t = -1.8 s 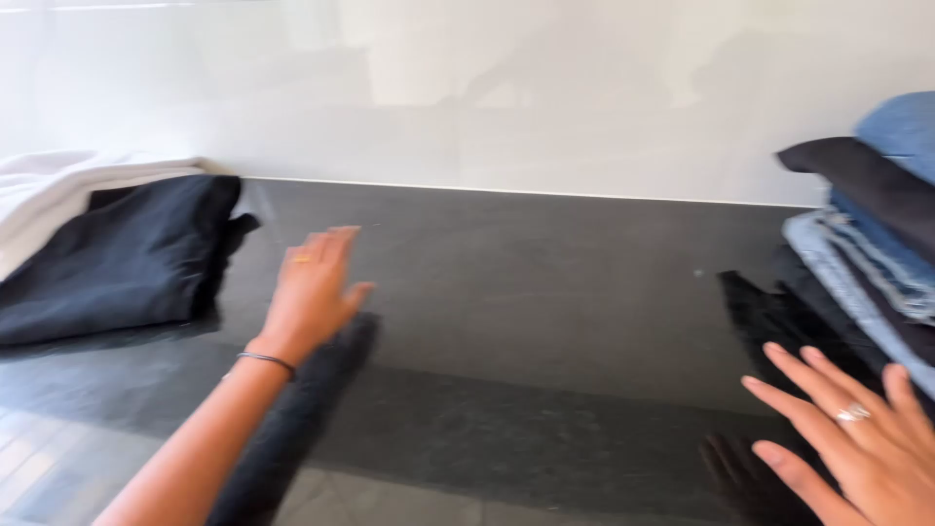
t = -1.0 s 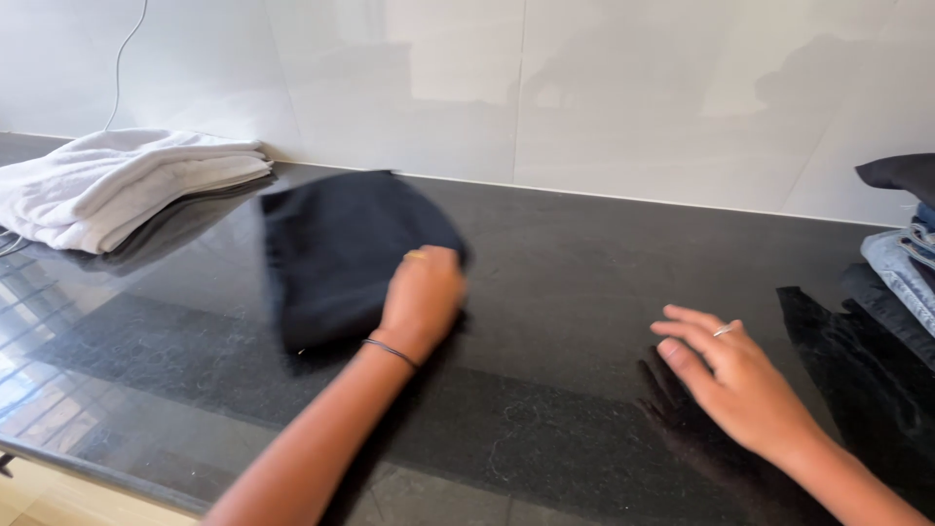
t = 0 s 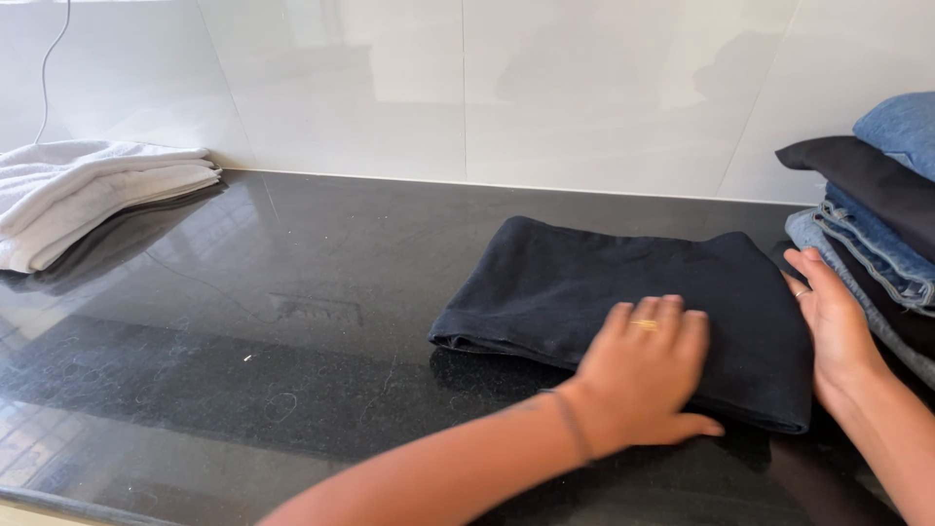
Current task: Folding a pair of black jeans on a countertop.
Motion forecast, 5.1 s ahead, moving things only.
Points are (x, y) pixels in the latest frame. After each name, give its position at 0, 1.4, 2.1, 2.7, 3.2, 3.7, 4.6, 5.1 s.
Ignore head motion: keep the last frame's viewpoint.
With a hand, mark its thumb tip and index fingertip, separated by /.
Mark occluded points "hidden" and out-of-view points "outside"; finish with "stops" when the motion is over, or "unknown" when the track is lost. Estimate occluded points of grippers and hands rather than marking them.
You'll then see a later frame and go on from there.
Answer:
black jeans: (628, 307) (464, 301) (477, 287) (526, 337) (468, 342) (449, 334) (452, 322) (451, 312)
left hand: (714, 433)/(687, 310) (349, 317)/(340, 277) (436, 328)/(413, 272) (462, 323)/(463, 286) (187, 246)/(139, 236) (317, 304)/(252, 279) (373, 280)/(331, 260) (523, 360)/(504, 303)
right hand: (812, 253)/(780, 252) (676, 317)/(691, 276) (638, 324)/(646, 282) unknown

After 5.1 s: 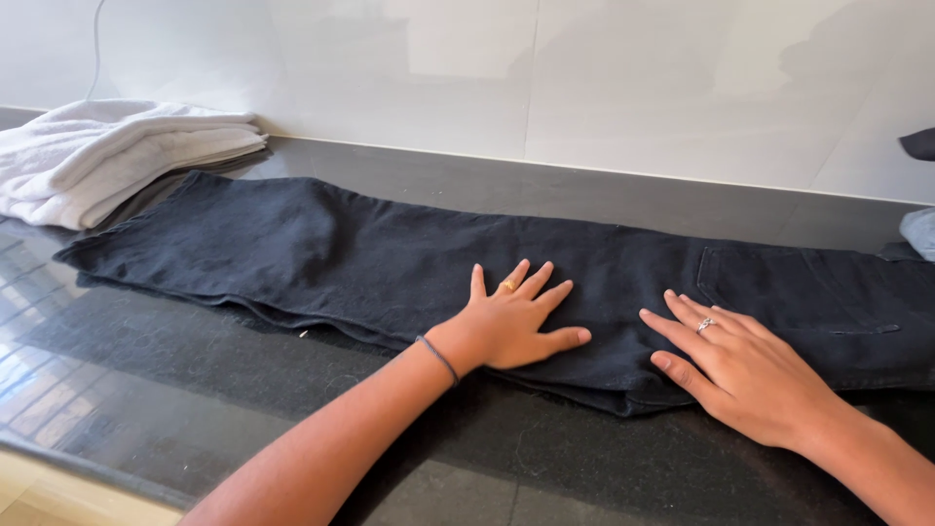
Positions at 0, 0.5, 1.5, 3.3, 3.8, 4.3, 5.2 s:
black jeans: (511, 285) (498, 272) (500, 298) (504, 357) (499, 320) (495, 322) (484, 323)
left hand: (585, 340)/(563, 281) (502, 277)/(495, 243) (495, 282)/(466, 262) (436, 347)/(421, 308) (465, 258)/(432, 243) (469, 272)/(428, 237) (446, 259)/(417, 233)
right hand: (660, 362)/(645, 310) (603, 328)/(601, 284) (798, 301)/(808, 278) (820, 404)/(811, 361) (703, 313)/(710, 284) (566, 479)/(535, 388) (701, 314)/(716, 281)

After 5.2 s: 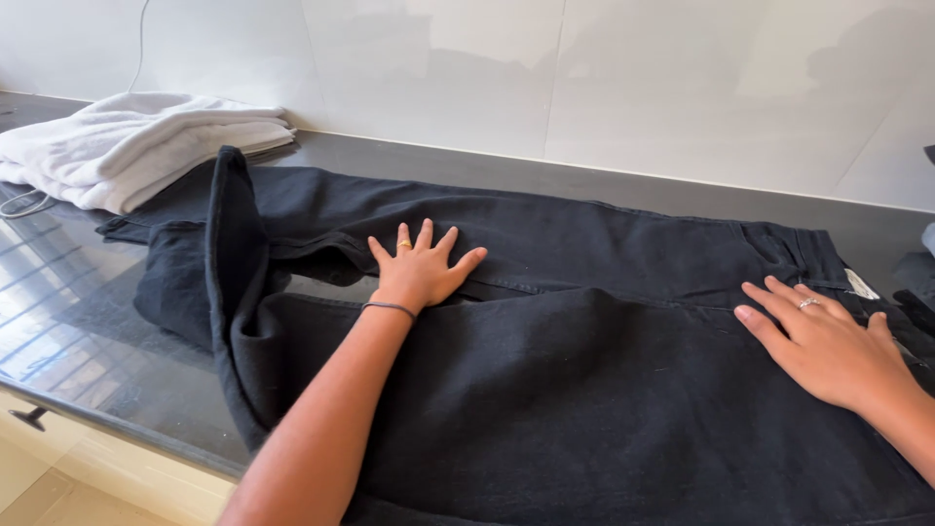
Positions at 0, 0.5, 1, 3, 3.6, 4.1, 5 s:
black jeans: (519, 321) (527, 321) (511, 324) (537, 310) (524, 310) (498, 313) (493, 303)
left hand: (482, 257)/(452, 229) (214, 220)/(191, 212) (45, 296)/(26, 293) (173, 140)/(143, 141) (188, 248)/(159, 260) (99, 262)/(51, 215) (274, 241)/(246, 228)
right hand: (742, 322)/(757, 290) (733, 322)/(752, 294) (739, 323)/(757, 293) (745, 325)/(764, 296) (746, 326)/(765, 297) (755, 318)/(770, 293) (770, 313)/(794, 284)

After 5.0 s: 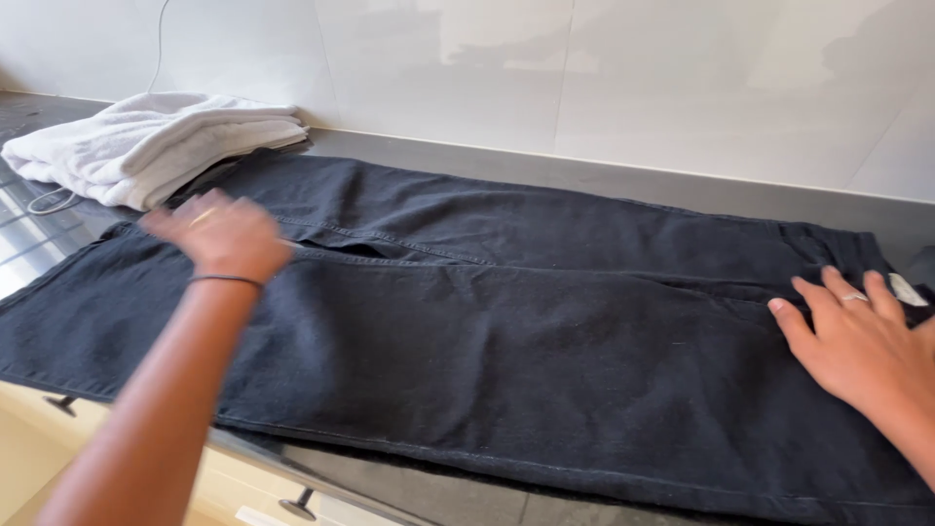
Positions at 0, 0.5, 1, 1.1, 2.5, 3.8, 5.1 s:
black jeans: (497, 300) (522, 299) (519, 305) (516, 307) (533, 300) (524, 302) (523, 299)
left hand: (279, 238)/(251, 225) (610, 260)/(582, 253) (586, 280)/(557, 247) (578, 283)/(549, 244) (697, 324)/(672, 272) (596, 278)/(586, 255) (288, 274)/(256, 251)
right hand: (776, 310)/(800, 282) (657, 404)/(633, 324) (719, 346)/(709, 293) (745, 338)/(748, 291) (712, 336)/(709, 291) (724, 326)/(723, 287) (727, 327)/(727, 289)

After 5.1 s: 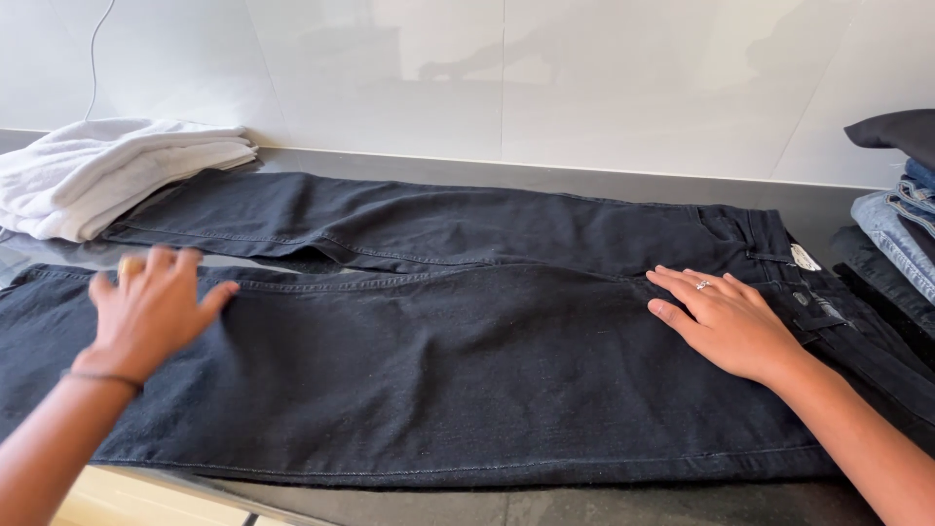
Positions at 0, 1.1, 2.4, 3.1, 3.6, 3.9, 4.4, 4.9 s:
left hand: (225, 287)/(189, 265) (554, 246)/(521, 231) (602, 289)/(574, 274) (600, 286)/(572, 272) (600, 287)/(571, 270) (600, 286)/(571, 270) (586, 286)/(557, 271) (568, 275)/(543, 251)
right hand: (655, 307)/(656, 272) (663, 298)/(661, 268) (611, 237)/(615, 212) (618, 238)/(637, 219) (630, 259)/(632, 235) (690, 323)/(692, 272) (600, 391)/(573, 333) (658, 326)/(630, 292)

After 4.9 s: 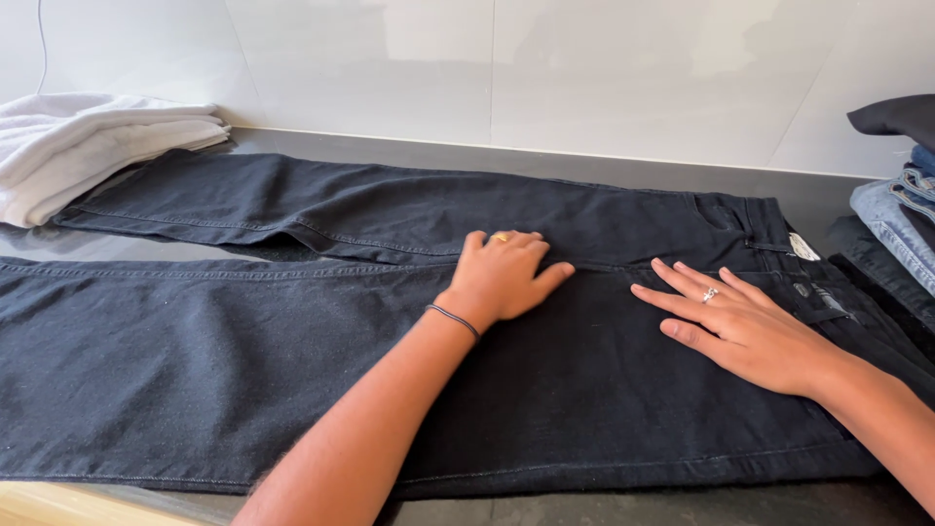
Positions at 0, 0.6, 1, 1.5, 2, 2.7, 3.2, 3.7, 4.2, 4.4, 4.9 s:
black jeans: (453, 292) (451, 293) (453, 297) (448, 297) (446, 297) (445, 299) (453, 296) (452, 296) (451, 287) (438, 296) (437, 305)
left hand: (568, 273)/(540, 247) (517, 262)/(497, 233) (543, 237)/(509, 221) (528, 232)/(513, 204) (403, 214)/(392, 189) (554, 266)/(524, 247) (511, 292)/(498, 252) (458, 288)/(456, 253) (504, 267)/(497, 237) (492, 283)/(483, 247) (268, 312)/(266, 268)
right hand: (666, 329)/(633, 291) (673, 348)/(640, 298) (572, 250)/(581, 227) (560, 250)/(571, 223) (559, 251)/(570, 225) (562, 253)/(573, 223) (559, 248)/(572, 221) (576, 308)/(594, 265) (621, 294)/(633, 258) (618, 302)/(631, 262) (615, 312)/(631, 275)

